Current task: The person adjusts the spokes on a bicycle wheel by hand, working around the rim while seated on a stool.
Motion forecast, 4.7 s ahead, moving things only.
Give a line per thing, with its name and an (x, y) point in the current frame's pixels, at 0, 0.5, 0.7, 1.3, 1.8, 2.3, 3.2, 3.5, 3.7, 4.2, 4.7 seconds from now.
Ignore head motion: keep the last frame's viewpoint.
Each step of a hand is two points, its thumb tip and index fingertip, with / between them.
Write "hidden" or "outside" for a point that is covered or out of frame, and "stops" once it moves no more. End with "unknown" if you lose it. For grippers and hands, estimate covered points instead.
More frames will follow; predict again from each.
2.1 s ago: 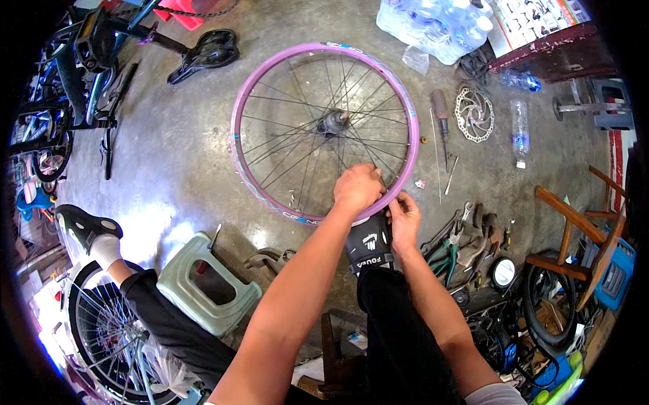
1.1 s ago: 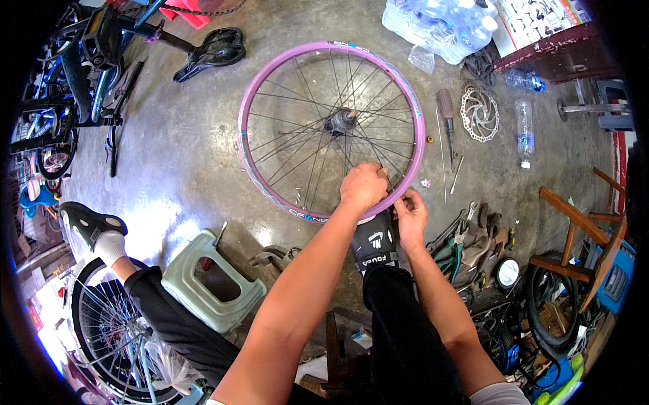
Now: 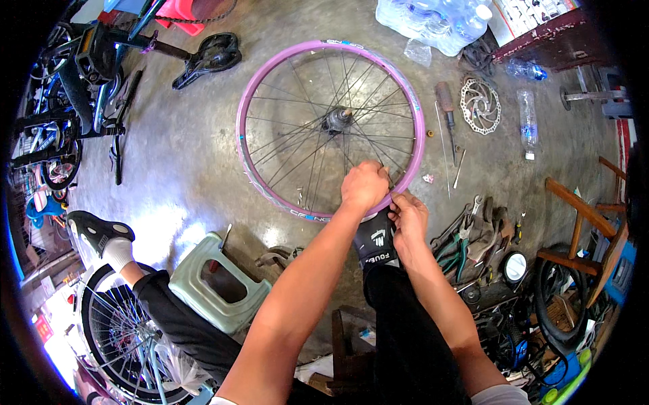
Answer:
left hand: (384, 170)/(380, 176) (386, 176)/(386, 176) (385, 177)/(388, 177) (387, 180)/(393, 181) stops

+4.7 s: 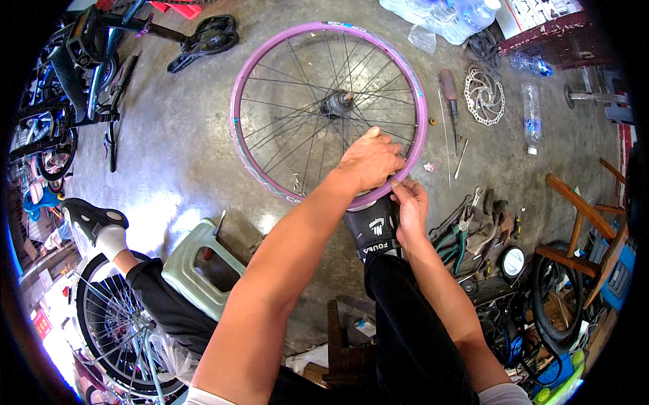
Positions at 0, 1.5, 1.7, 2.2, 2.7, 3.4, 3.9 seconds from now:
left hand: (388, 172)/(394, 169) (397, 172)/(400, 166) (405, 183)/(408, 172) (300, 229)/(300, 222) (304, 228)/(285, 217) stops
right hand: (394, 181)/(396, 178) (395, 181)/(396, 181) (404, 184)/(403, 183) (363, 151)/(366, 146) (343, 137)/(347, 146) (344, 123)/(339, 118) (331, 120)/(326, 113)

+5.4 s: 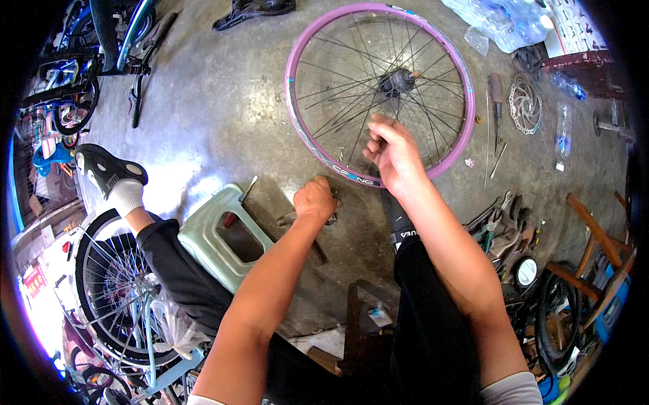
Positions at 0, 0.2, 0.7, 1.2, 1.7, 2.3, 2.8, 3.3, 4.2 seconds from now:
left hand: (340, 204)/(319, 189) (339, 205)/(319, 190) (340, 205)/(321, 190) (340, 204)/(321, 190) (337, 202)/(319, 193) (342, 157)/(333, 147) (333, 158)/(327, 155) (341, 186)/(338, 185) (406, 188)/(409, 185)
right hand: (374, 123)/(373, 120) (399, 141)/(394, 133) (415, 138)/(407, 133) (404, 136)/(412, 141) (423, 144)/(413, 146) (426, 154)/(431, 154) (438, 161)/(439, 157) (418, 180)/(412, 175) (416, 195)/(417, 195)

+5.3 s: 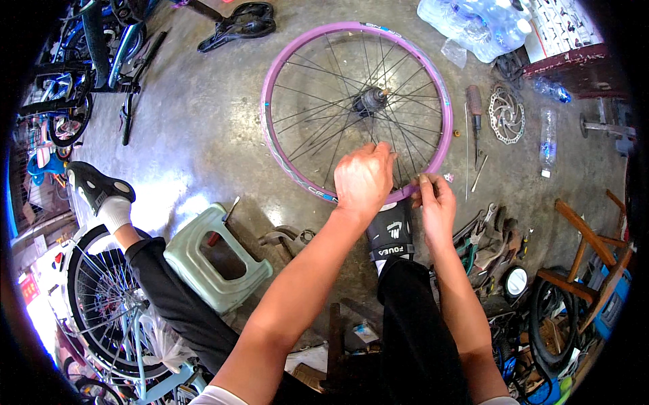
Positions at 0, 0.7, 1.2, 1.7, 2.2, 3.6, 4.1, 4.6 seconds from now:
left hand: (393, 158)/(384, 153) (384, 156)/(381, 149) (392, 154)/(378, 152) (388, 147)/(376, 146) (378, 146)/(368, 144) (387, 164)/(399, 153) stops
right hand: (422, 177)/(416, 179) (408, 166)/(403, 170) (416, 170)/(407, 173) (435, 178)/(428, 181) (459, 138)/(451, 145) (442, 185)/(439, 179) (448, 187)/(447, 178) (444, 183)/(444, 178)

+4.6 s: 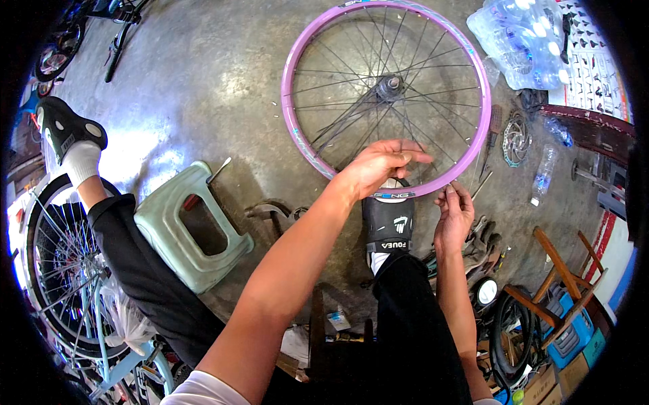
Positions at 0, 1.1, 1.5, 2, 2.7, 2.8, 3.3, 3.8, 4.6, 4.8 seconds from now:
right hand: (451, 188)/(451, 183) (443, 183)/(445, 177) (441, 183)/(443, 182) stops

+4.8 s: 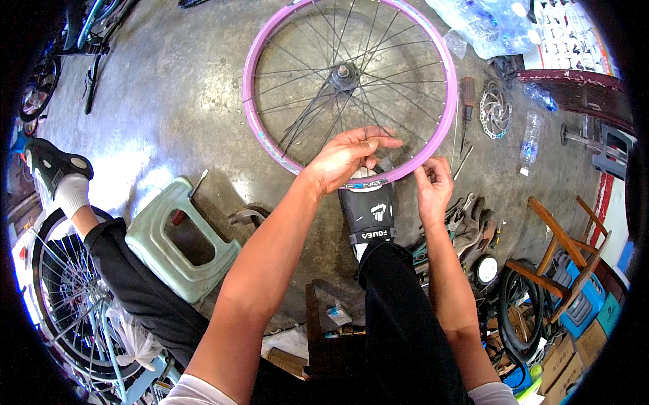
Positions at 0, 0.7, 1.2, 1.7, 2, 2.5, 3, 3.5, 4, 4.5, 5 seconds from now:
left hand: (378, 142)/(391, 135) (378, 144)/(390, 138) (379, 145)/(391, 140) (379, 145)/(390, 141) (379, 145)/(390, 140) (378, 145)/(390, 140) (378, 145)/(390, 139) (379, 146)/(389, 140) (379, 143)/(389, 139) (371, 153)/(360, 124) (396, 153)/(399, 151)

